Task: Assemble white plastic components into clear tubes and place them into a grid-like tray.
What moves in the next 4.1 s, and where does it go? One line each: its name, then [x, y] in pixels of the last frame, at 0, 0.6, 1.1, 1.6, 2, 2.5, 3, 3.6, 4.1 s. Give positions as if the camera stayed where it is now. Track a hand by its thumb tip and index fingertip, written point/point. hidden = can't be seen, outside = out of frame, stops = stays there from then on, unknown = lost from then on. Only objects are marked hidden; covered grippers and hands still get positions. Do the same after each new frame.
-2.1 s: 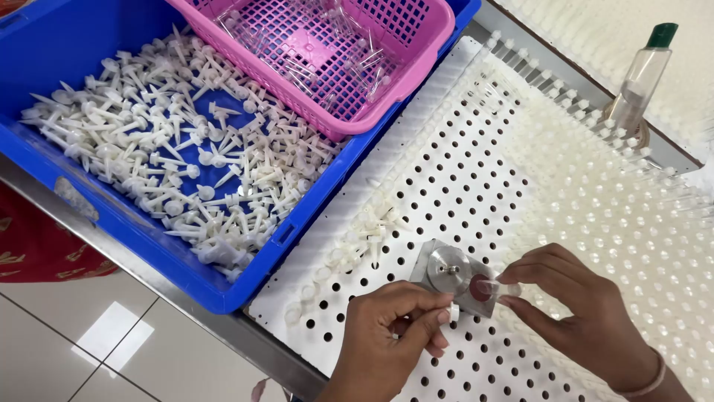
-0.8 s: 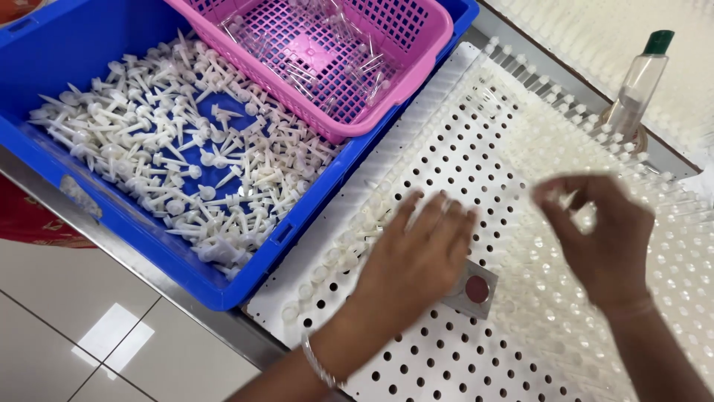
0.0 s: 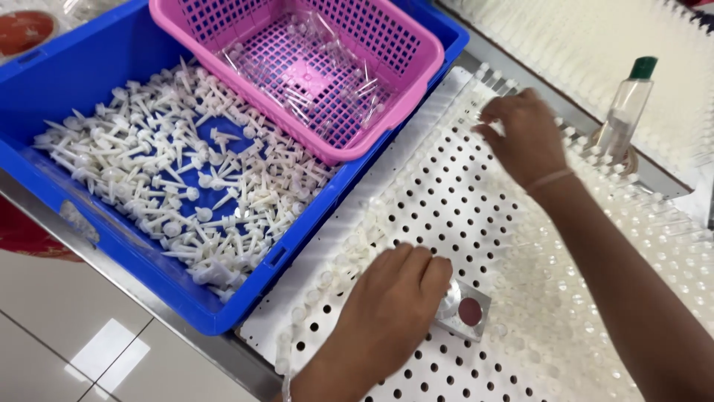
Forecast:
clear tube: [482, 121] [501, 293] [487, 308] [498, 314] [509, 329] [514, 329] [504, 313] hidden hidden
white plastic pin: hidden [438, 319] [447, 325] [459, 327] [475, 333] [479, 333] [486, 315] hidden hidden
left hand: [430, 293]/[436, 282] [422, 327]/[436, 307] [438, 328]/[445, 313] [445, 327]/[453, 319] [465, 333]/[473, 331] [463, 334]/[474, 328] [478, 342]/[480, 331] [377, 315]/[376, 306] [366, 293]/[365, 283]
right hand: [474, 129]/[485, 123] [505, 306]/[499, 284] [491, 322]/[482, 298] [502, 326]/[497, 296] [514, 340]/[509, 320] [519, 338]/[516, 318] [521, 311]/[507, 314] [520, 173]/[534, 157] [472, 140]/[476, 131]

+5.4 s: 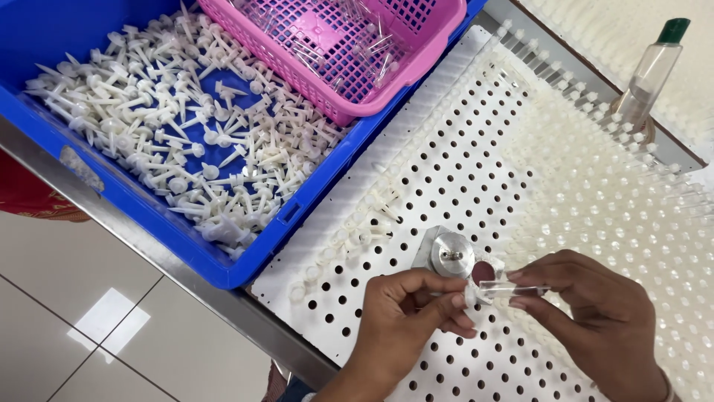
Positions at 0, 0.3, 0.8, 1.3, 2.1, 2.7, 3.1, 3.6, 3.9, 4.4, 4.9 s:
clear tube: [513, 290] [520, 298] [550, 169] hidden hidden hidden hidden hidden hidden hidden hidden
clear tube: hidden hidden hidden hidden [505, 266] [511, 295] [517, 302] [553, 219] [568, 166] hidden hidden
white plastic pin: hidden hidden hidden hidden [439, 282] [464, 302] [484, 304] [524, 217] hidden hidden hidden
left hand: [459, 295]/[466, 285] [477, 300]/[483, 296] [423, 248]/[430, 231] [383, 254]/[385, 243] [420, 292]/[442, 269] [456, 301]/[461, 297] [479, 305]/[486, 303] [473, 269]/[488, 235] [400, 237]/[399, 237] [416, 246]/[423, 238] [411, 269]/[421, 258]
right hand: [520, 302]/[519, 277] [525, 310]/[522, 289] [540, 174]/[549, 170] [525, 107]/[533, 99] [509, 281]/[505, 251] [507, 311]/[510, 282] [517, 317]/[529, 296] [548, 221]/[559, 214] [553, 171]/[583, 167] [546, 107]/[559, 103] [479, 131]/[479, 113]

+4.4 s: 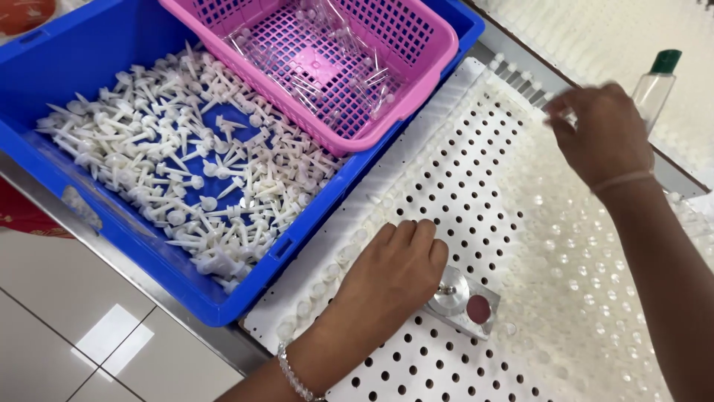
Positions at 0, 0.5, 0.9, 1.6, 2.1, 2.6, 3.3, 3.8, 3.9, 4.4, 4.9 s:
clear tube: hidden [478, 140] [506, 295] [516, 319] [520, 314] [534, 181] hidden hidden hidden hidden hidden
white plastic pin: hidden hidden [431, 297] [479, 328] [492, 318] hidden hidden hidden hidden hidden hidden
clear tube: hidden hidden hidden hidden hidden hidden hidden [484, 114] [485, 126] [490, 298] [512, 320]
white plastic pin: hidden hidden hidden hidden hidden hidden hidden [442, 262] [444, 267] [445, 304] [471, 323]
left hand: [412, 269]/[418, 261] [406, 292]/[416, 282] [417, 312]/[432, 292] [465, 326]/[475, 318] [470, 326]/[477, 318] [392, 224]/[386, 220] [422, 277]/[438, 239] [426, 281]/[444, 245] [430, 281]/[441, 251] [437, 308]/[445, 294] [459, 321]/[467, 315]
right hand: [543, 126]/[556, 121] [475, 151]/[475, 133] [512, 310]/[502, 285] [523, 332]/[520, 308] [532, 316]/[516, 316] [522, 187]/[531, 178] [526, 130]/[535, 121] [485, 124]/[485, 114] [488, 135]/[477, 121] [495, 312]/[487, 290] [512, 331]/[511, 308]

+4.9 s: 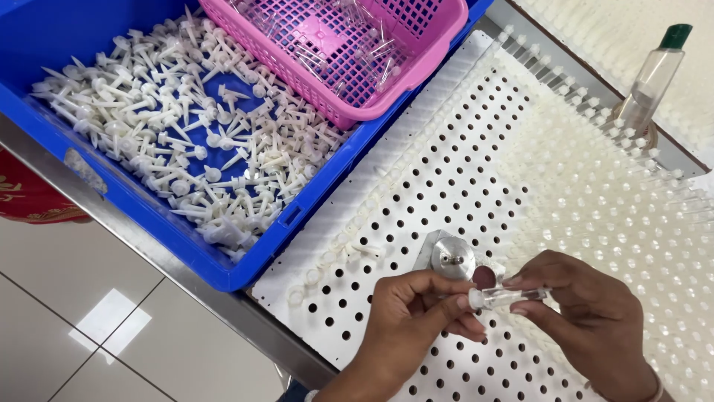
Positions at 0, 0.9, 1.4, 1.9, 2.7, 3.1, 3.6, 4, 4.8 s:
pink plastic basket: [326, 36] [326, 36] [326, 36] [326, 36] [326, 36] [326, 36] [326, 36] [326, 36] [323, 12]
clear tube: [517, 296] [561, 177] hidden hidden hidden hidden hidden hidden hidden
clear tube: hidden hidden [495, 69] [498, 217] [508, 296] [523, 301] [527, 232] [531, 163] hidden
white plastic pin: hidden hidden hidden [422, 264] [468, 299] [486, 301] [499, 238] hidden hidden
left hand: [465, 296]/[472, 291] [381, 279]/[384, 248] [396, 289]/[418, 251] [410, 280]/[420, 248] [456, 298]/[463, 292] [479, 298]/[484, 297] [478, 266]/[497, 230] [425, 280]/[432, 257] [292, 40]/[289, 54]
right hand: [516, 307]/[516, 284] [546, 185]/[563, 174] [497, 80]/[490, 65] [504, 222]/[493, 211] [515, 304]/[515, 279] [526, 315]/[530, 292] [535, 238]/[528, 228] [515, 171]/[527, 157] [468, 114]/[472, 88]

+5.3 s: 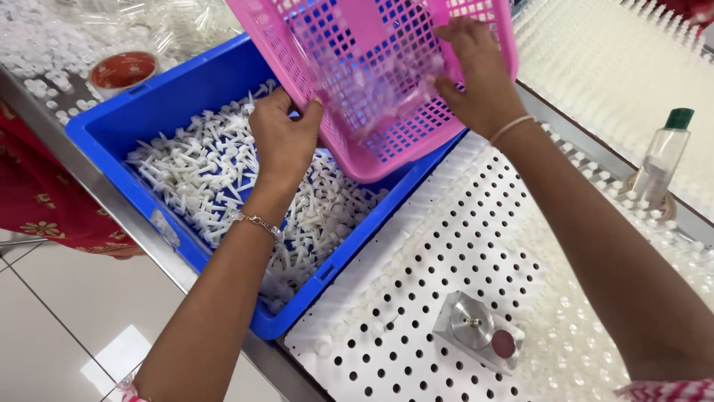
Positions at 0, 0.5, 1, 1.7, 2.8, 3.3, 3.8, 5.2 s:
pink plastic basket: [374, 50] [359, 41] [549, 126] [669, 257] [634, 305] [581, 338] [594, 332] [614, 307]
bunch of clear tubes: [368, 87] [383, 89] [579, 197] [628, 344] [618, 355] [568, 359] [576, 376] hidden
left hand: [318, 99]/[319, 96] [318, 93]/[326, 97] [484, 239]/[478, 243] [550, 376]/[531, 325] outside/[508, 360] unknown
right hand: [436, 78]/[438, 36] [493, 81]/outside [686, 254]/[700, 186] outside outside outside outside outside

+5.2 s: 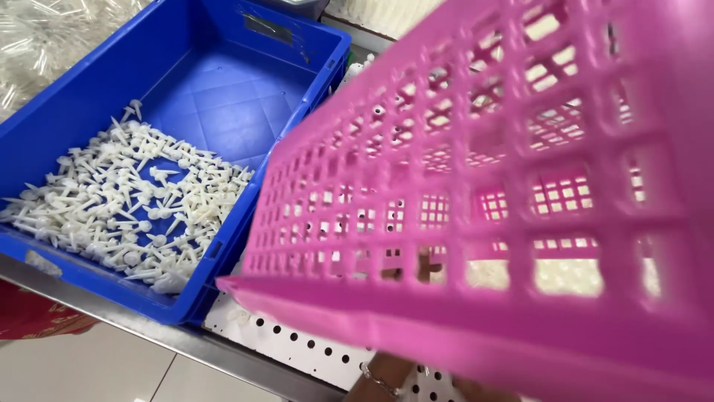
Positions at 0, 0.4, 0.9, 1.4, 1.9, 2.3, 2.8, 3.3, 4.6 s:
pink plastic basket: [491, 195] [422, 116] [248, 23] [223, 60] [230, 71] stops
bunch of clear tubes: hidden [460, 312] [466, 319] [460, 325] [457, 327] [467, 321] [463, 323] [482, 331] [463, 322]
left hand: [438, 285]/[424, 258] [405, 235]/[411, 233] [217, 74]/[229, 83] [218, 101]/[218, 111] [401, 322]/[395, 294] [477, 369]/[427, 304] [481, 365]/[441, 303] [489, 359]/[454, 300] [228, 257]/[205, 191]
right hand: [438, 384]/[449, 360] [405, 368]/[409, 344] [423, 364]/[418, 341] [405, 359]/[408, 314] [427, 366]/[431, 334] [462, 321]/[474, 274] [475, 310]/[471, 291] [493, 353]/[502, 325] [406, 372]/[405, 362]

